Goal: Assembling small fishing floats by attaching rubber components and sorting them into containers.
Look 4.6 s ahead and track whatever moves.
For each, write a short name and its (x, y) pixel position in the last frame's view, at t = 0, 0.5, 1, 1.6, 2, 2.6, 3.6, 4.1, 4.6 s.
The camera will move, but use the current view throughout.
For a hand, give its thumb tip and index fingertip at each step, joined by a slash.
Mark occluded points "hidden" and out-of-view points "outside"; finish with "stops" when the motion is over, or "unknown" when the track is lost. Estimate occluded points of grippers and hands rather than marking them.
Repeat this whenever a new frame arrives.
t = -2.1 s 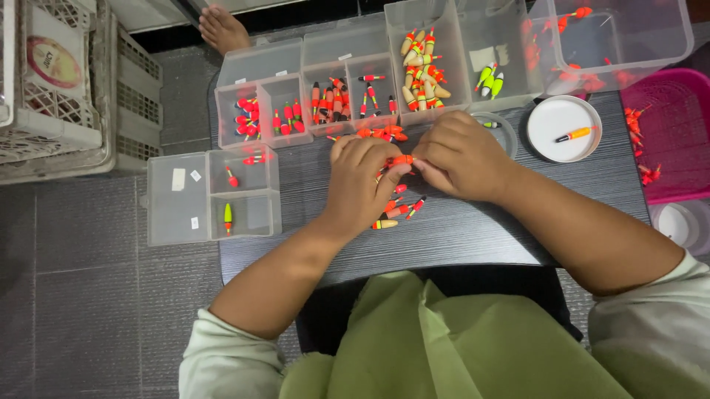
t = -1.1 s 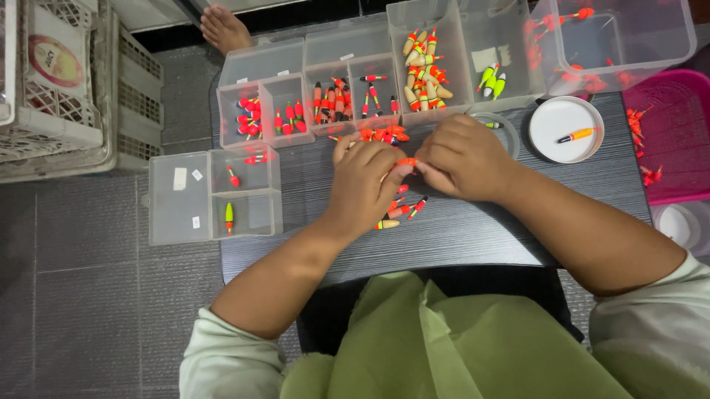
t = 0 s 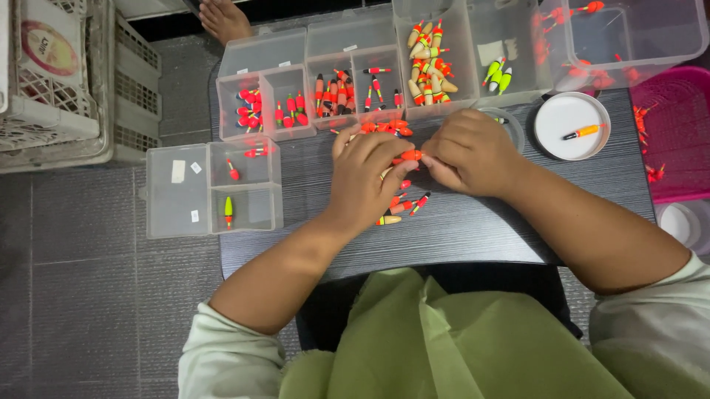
round orange fishing float: (410, 155) (410, 155) (410, 156) (515, 56) (541, 55) (588, 51) (588, 51) (588, 51) hidden
left hand: (416, 163)/(411, 150) (417, 164)/(410, 149) (415, 161)/(410, 151) (410, 160)/(406, 139) (400, 155)/(399, 133) (396, 150)/(397, 129) (420, 166)/(402, 161) (423, 169)/(408, 154) (416, 161)/(414, 145)
right hand: (426, 159)/(425, 150) (426, 159)/(423, 148) (425, 160)/(422, 147) (523, 75)/(531, 81) (551, 44)/(561, 58) (410, 165)/(420, 156) (419, 163)/(425, 156) (424, 159)/(424, 161) (426, 157)/(426, 155)

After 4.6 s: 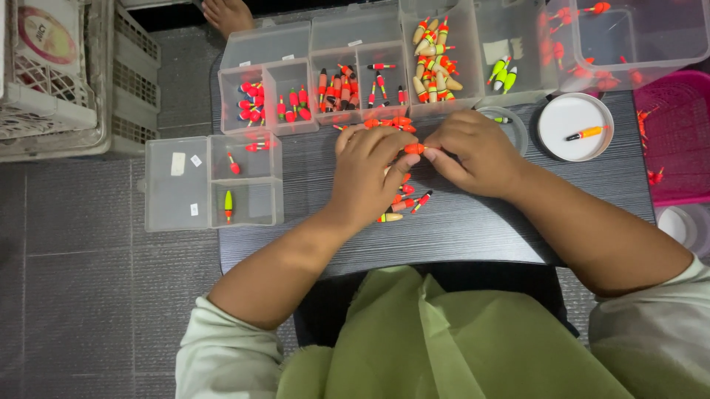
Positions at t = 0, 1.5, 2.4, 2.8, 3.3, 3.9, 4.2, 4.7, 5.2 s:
slim red fishing float: hidden hidden (416, 152) (418, 148) (416, 150) (419, 151) (418, 152) (420, 151) (439, 106)
left hand: (417, 156)/(416, 139) (392, 144)/(394, 119) (403, 155)/(405, 153) (404, 157)/(407, 152) (405, 157)/(407, 154) (407, 157)/(410, 154) (408, 158)/(409, 155) (407, 158)/(409, 154) (389, 140)/(380, 109)
right hand: (427, 152)/(427, 150) (468, 130)/(479, 130) (422, 153)/(422, 144) (423, 149)/(428, 141) (425, 152)/(427, 142) (419, 156)/(427, 142) (422, 154)/(427, 144) (422, 154)/(429, 143) (441, 111)/(449, 106)

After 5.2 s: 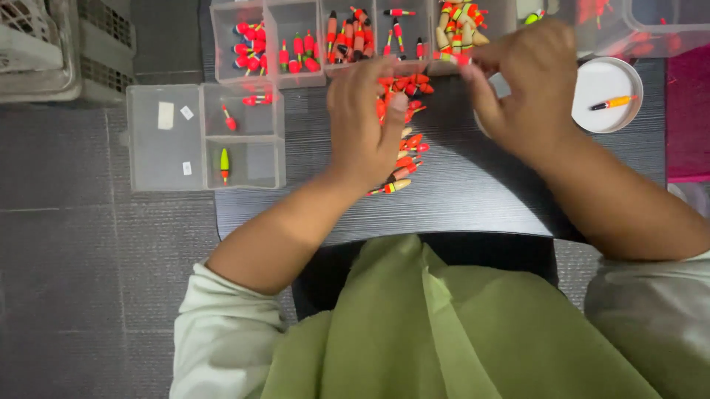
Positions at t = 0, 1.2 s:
left hand: (404, 98)/(397, 60) (423, 119)/(425, 114)
right hand: (465, 65)/(475, 60) (432, 121)/(443, 111)

